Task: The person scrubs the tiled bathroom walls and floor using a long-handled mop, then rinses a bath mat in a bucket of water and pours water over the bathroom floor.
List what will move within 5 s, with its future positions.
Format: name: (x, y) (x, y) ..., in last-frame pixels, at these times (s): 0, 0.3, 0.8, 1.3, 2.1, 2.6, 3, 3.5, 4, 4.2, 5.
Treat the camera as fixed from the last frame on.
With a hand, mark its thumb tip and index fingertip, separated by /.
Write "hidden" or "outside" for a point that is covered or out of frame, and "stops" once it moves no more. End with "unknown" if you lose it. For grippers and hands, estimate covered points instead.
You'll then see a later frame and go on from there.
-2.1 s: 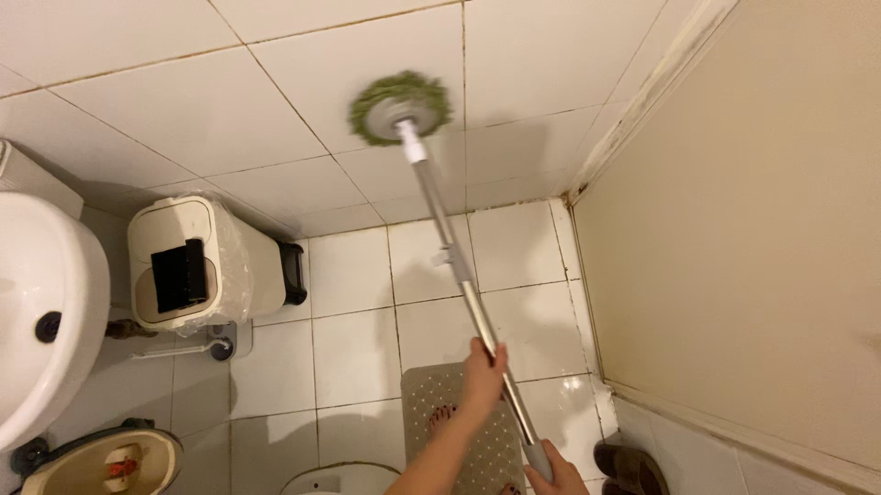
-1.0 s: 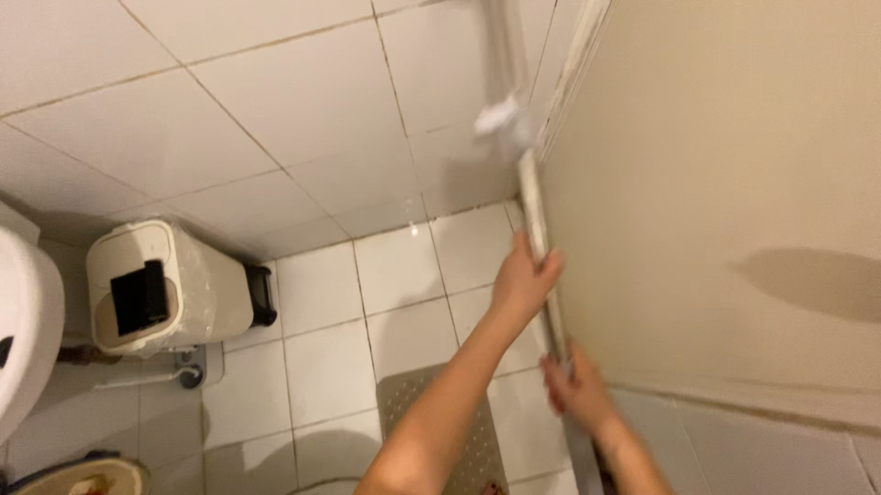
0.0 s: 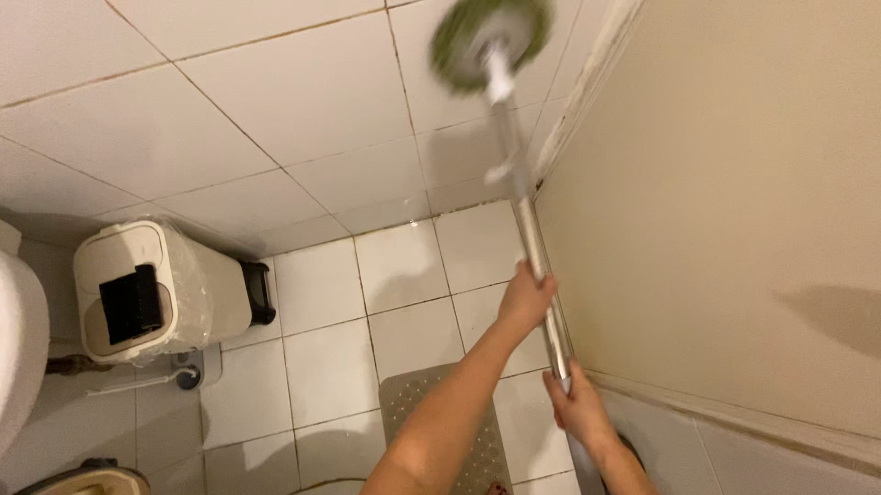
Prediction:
long-handled mop with round green head: (529, 231) (428, 265) (335, 268) (326, 273) (314, 279) (400, 245) (439, 264) (531, 237) (528, 248) (458, 260) (375, 282)
left hand: (553, 275)/(534, 269) (456, 293)/(451, 296) (365, 282)/(371, 293) (362, 277)/(363, 290) (341, 291)/(345, 300) (447, 270)/(441, 276) (463, 289)/(461, 294) (553, 263)/(548, 277) (548, 291)/(538, 290) (483, 288)/(477, 289) (386, 293)/(390, 300)
right hand: (543, 374)/(549, 375) (477, 374)/(483, 370) (401, 361)/(406, 331) (380, 348)/(380, 316) (362, 354)/(361, 322) (504, 357)/(504, 320) (498, 367)/(500, 332) (569, 375)/(583, 341) (553, 343)/(565, 309) (505, 338)/(503, 310) (375, 354)/(395, 331)

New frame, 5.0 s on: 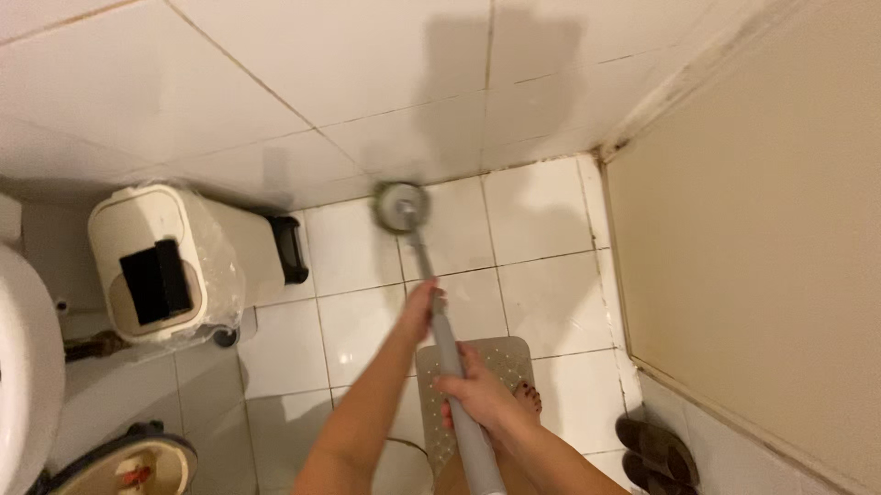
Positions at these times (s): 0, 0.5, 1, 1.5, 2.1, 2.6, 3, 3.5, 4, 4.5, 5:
long-handled mop with round green head: (427, 275) (568, 290) (542, 256) (451, 301) (354, 387) (489, 325) (503, 292) (531, 296) (532, 290) (507, 272) (506, 310)
left hand: (434, 279)/(438, 285) (545, 296)/(555, 303) (538, 350)/(506, 311) (439, 435)/(419, 392) outside (451, 489)/(446, 444) (423, 414)/(415, 394) outside/(457, 477) (482, 463)/(468, 437) (434, 397)/(432, 387) outside/(454, 490)
right hand: (436, 385)/(454, 346) (547, 382)/(573, 346) (516, 299)/(535, 286) (431, 342)/(451, 330) (368, 397)/(370, 399) (498, 324)/(496, 330) (488, 294)/(490, 298) (504, 358)/(506, 362) (510, 336)/(513, 337) (518, 265)/(509, 272) (487, 369)/(494, 354)

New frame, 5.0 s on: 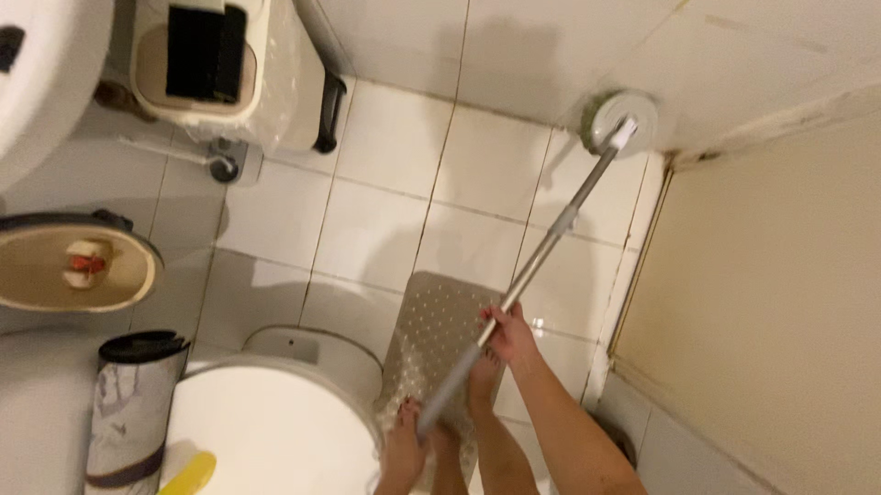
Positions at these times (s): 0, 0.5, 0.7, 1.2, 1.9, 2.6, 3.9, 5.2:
long-handled mop with round green head: (537, 261) (517, 259) (526, 222) (551, 203) (521, 176) (402, 186) (440, 212) (423, 270)
left hand: (433, 445)/(414, 408) (361, 392)/(351, 368) (372, 353)/(357, 333) (447, 301)/(425, 281) (419, 265)/(410, 241) (341, 313)/(318, 289) (386, 332)/(375, 320) (439, 385)/(427, 370)
right hand: (495, 309)/(504, 298) (443, 307)/(453, 295) (465, 246)/(466, 251) (544, 190)/(534, 202) (500, 185)/(496, 192) (402, 185)/(403, 191) (442, 209)/(441, 216) (423, 312)/(438, 298)

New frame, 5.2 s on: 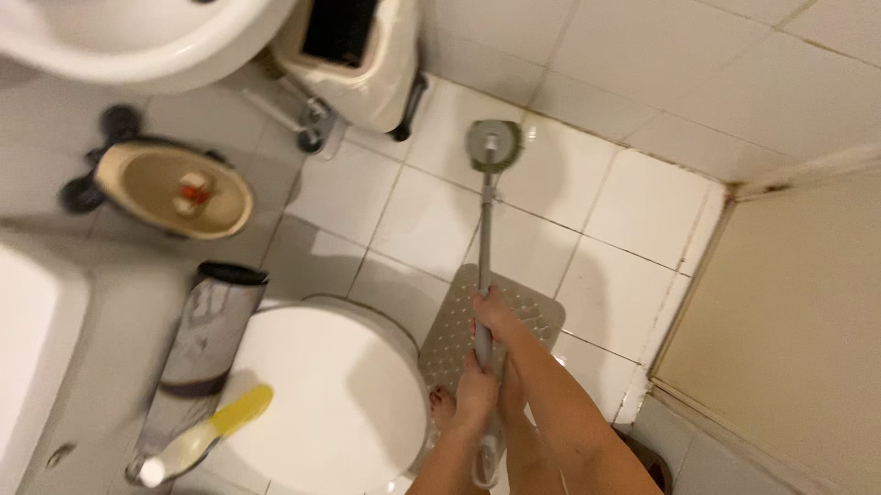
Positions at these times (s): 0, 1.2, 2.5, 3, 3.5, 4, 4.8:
long-handled mop with round green head: (485, 254) (593, 373) (609, 316) (497, 324) (336, 315) (485, 241) (552, 182)
left hand: (487, 364)/(475, 350) (530, 453)/(531, 426) (557, 419)/(551, 361) (424, 425)/(423, 384) (309, 436)/(306, 405) (498, 298)/(492, 286) (561, 237)/(541, 228)
right hand: (478, 294)/(492, 286) (559, 383)/(557, 390) (586, 337)/(577, 338) (460, 342)/(453, 346) (336, 334)/(341, 347) (520, 262)/(530, 273) (606, 222)/(593, 192)

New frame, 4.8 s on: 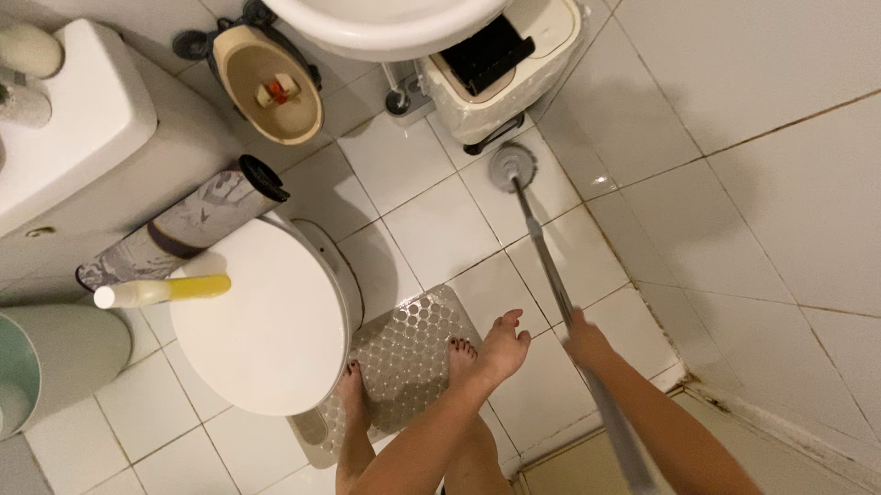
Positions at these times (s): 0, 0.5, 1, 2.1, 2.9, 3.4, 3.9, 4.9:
long-handled mop with round green head: (553, 279) (590, 339) (438, 254) (401, 209) (392, 222) (407, 221) (407, 216) (427, 232)
left hand: (523, 333)/(515, 313) (514, 331)/(505, 311) (454, 307)/(449, 280) (404, 249)/(406, 239) (386, 251)/(383, 239) (391, 254)/(390, 244) (394, 255)/(389, 245) (467, 275)/(455, 257)
right hand: (568, 340)/(577, 310) (636, 383)/(633, 354) (468, 291)/(477, 278) (411, 239)/(419, 235) (427, 254)/(423, 229) (452, 258)/(437, 230) (445, 244)/(436, 221) (460, 252)/(450, 232)

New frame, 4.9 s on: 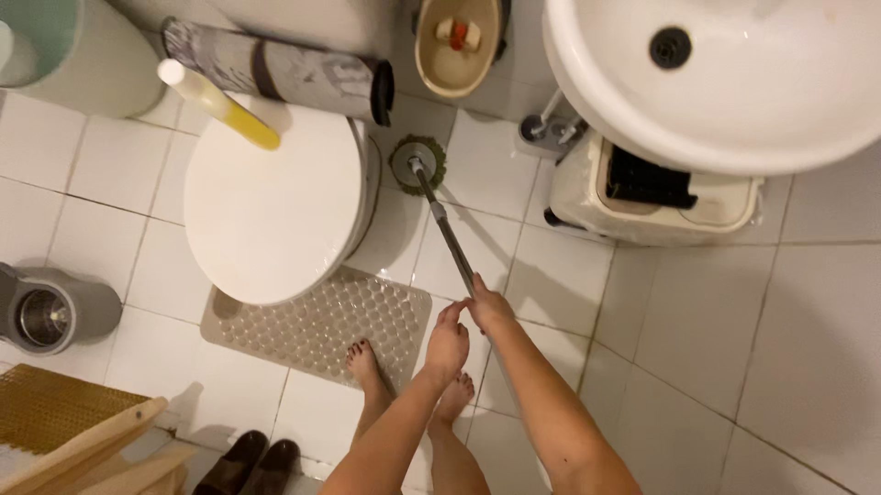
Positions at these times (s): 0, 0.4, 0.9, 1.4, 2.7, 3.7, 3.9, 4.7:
long-handled mop with round green head: (458, 257) (553, 322) (500, 299) (497, 287) (208, 427) (314, 388) (360, 425) (224, 376)
left hand: (459, 325)/(463, 301) (503, 338)/(501, 318) (480, 337)/(482, 318) (412, 361)/(408, 338) (248, 468)/(225, 439) (353, 432)/(323, 430) (367, 453)/(338, 447) (332, 436)/(309, 429)
right hand: (468, 298)/(476, 274) (564, 375)/(575, 352) (506, 353)/(521, 319) (547, 332)/(529, 292) (251, 421)/(245, 413) (318, 354)/(310, 369) (364, 391)/(355, 415) (242, 346)/(225, 352)

